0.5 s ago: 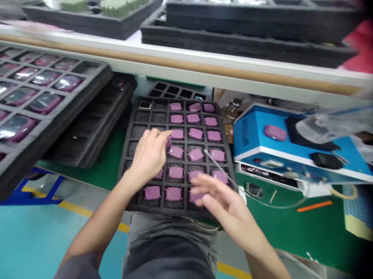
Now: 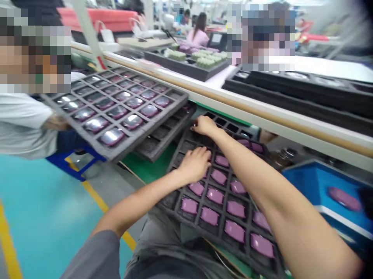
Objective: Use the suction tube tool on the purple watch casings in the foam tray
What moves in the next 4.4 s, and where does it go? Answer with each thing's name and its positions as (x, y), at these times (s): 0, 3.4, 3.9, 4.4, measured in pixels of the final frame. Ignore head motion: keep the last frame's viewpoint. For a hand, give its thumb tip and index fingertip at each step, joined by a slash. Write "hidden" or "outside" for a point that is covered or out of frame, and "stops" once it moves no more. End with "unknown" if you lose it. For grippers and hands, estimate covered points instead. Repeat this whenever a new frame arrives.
black foam tray with yellow label: (160, 136) hidden (116, 132) (136, 143)
black foam tray full of glossy watch casings: (114, 107) (130, 120) (159, 112) (193, 102)
black watch with silver rim: (194, 124) hidden hidden outside
purple watch casing: hidden hidden (137, 156) (209, 203)
purple watch casing: hidden hidden outside (90, 130)
purple watch casing: hidden hidden (156, 114) (220, 144)
purple watch casing: hidden hidden (106, 114) (181, 124)
right hand: (190, 129)/(191, 125) (150, 144)/(156, 140) (202, 171)/(206, 160) (353, 267)/(288, 212)

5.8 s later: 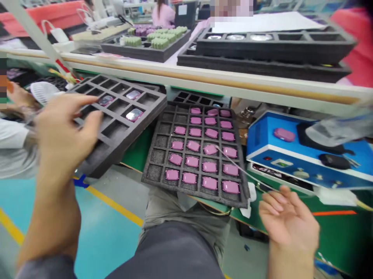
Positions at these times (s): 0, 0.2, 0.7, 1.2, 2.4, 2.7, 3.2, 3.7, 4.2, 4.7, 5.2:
suction tube tool: (236, 165) (250, 165) (238, 141) (229, 154) (225, 159) (223, 157) (216, 154) stops
purple watch casing: (135, 115) (135, 113) (174, 124) (213, 140) stops
left hand: (118, 112)/(117, 101) (138, 116)/(138, 114) (176, 134)/(175, 117) (216, 143)/(211, 137) (215, 144)/(213, 136) (215, 144)/(212, 136) stops
right hand: (289, 192)/(284, 191) (291, 183)/(287, 180) (246, 141)/(243, 140) (233, 140)/(229, 141) (228, 143)/(224, 141) (227, 142)/(224, 140) (230, 138)/(225, 136) stops

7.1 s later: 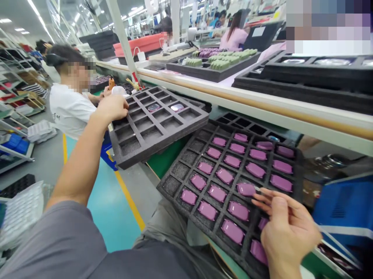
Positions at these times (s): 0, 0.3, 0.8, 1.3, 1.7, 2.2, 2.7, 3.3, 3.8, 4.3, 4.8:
suction tube tool: (274, 199) (275, 200) (291, 210) (284, 193) (283, 191) (282, 191) (286, 192) (295, 191) (295, 191) (294, 191) (289, 192)
purple watch casing: hidden (117, 113) (239, 177) (263, 177) (262, 176) (261, 175) (266, 175) (277, 175) (277, 175) (276, 175) (269, 175)
right hand: (276, 195)/(270, 195) (275, 195)/(269, 195) (288, 200)/(280, 198) (283, 193)/(276, 188) (283, 192)/(276, 188) (283, 191)/(275, 188) (282, 191)/(274, 187) (287, 187)/(278, 181) (289, 186)/(277, 181) (286, 187)/(276, 181) (284, 188)/(273, 183)

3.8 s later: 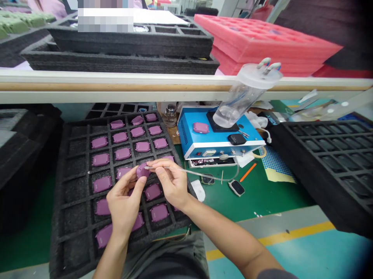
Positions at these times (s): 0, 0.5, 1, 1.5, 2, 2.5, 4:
suction tube tool: (162, 167) (162, 168) (161, 170) (161, 170) (168, 173) (164, 178) (159, 177)
purple watch casing: (143, 170) (143, 171) (144, 172) (143, 172) (144, 172) (101, 137) (101, 130)
purple watch casing: outside outside outside outside outside outside (142, 179)
left hand: (146, 177)/(138, 167) (146, 177)/(139, 167) (146, 178)/(140, 168) (146, 177)/(140, 168) (136, 175)/(135, 162) (93, 160)/(99, 145) (146, 183)/(143, 174)
right hand: (157, 168)/(151, 169) (157, 169)/(151, 169) (157, 171)/(151, 171) (156, 171)/(151, 170) (164, 173)/(158, 174) (160, 176)/(157, 176) (157, 177)/(153, 177)

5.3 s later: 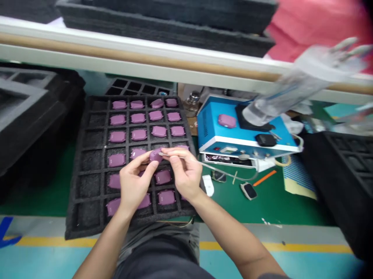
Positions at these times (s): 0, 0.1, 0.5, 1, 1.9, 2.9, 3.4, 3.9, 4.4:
suction tube tool: (175, 157) (177, 155) (180, 154) (182, 153) (179, 156) (181, 153) (174, 171) stops
purple watch casing: (156, 156) (157, 155) (156, 153) (156, 153) (157, 155) (157, 153) (100, 202) (90, 215) (90, 215)
left hand: (160, 160)/(156, 152) (160, 159)/(155, 151) (160, 158)/(154, 149) (160, 158)/(153, 149) (161, 160)/(155, 150) (161, 159)/(155, 149) (90, 211)/(102, 198) unknown
right hand: (172, 157)/(167, 156) (172, 155)/(167, 154) (174, 154)/(167, 154) (174, 153)/(167, 153) (172, 155)/(167, 154) (173, 152)/(167, 151) (171, 169)/(170, 167) stops

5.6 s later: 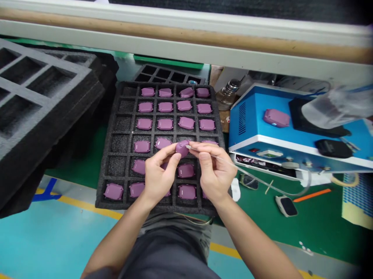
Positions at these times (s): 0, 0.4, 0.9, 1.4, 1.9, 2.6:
suction tube tool: (204, 152) (204, 151) (211, 148) stops
left hand: (182, 153)/(182, 144) (182, 154)/(183, 144) (182, 150)/(178, 139) stops
right hand: (202, 152)/(196, 151) (200, 154)/(196, 151) (203, 147)/(196, 145) stops

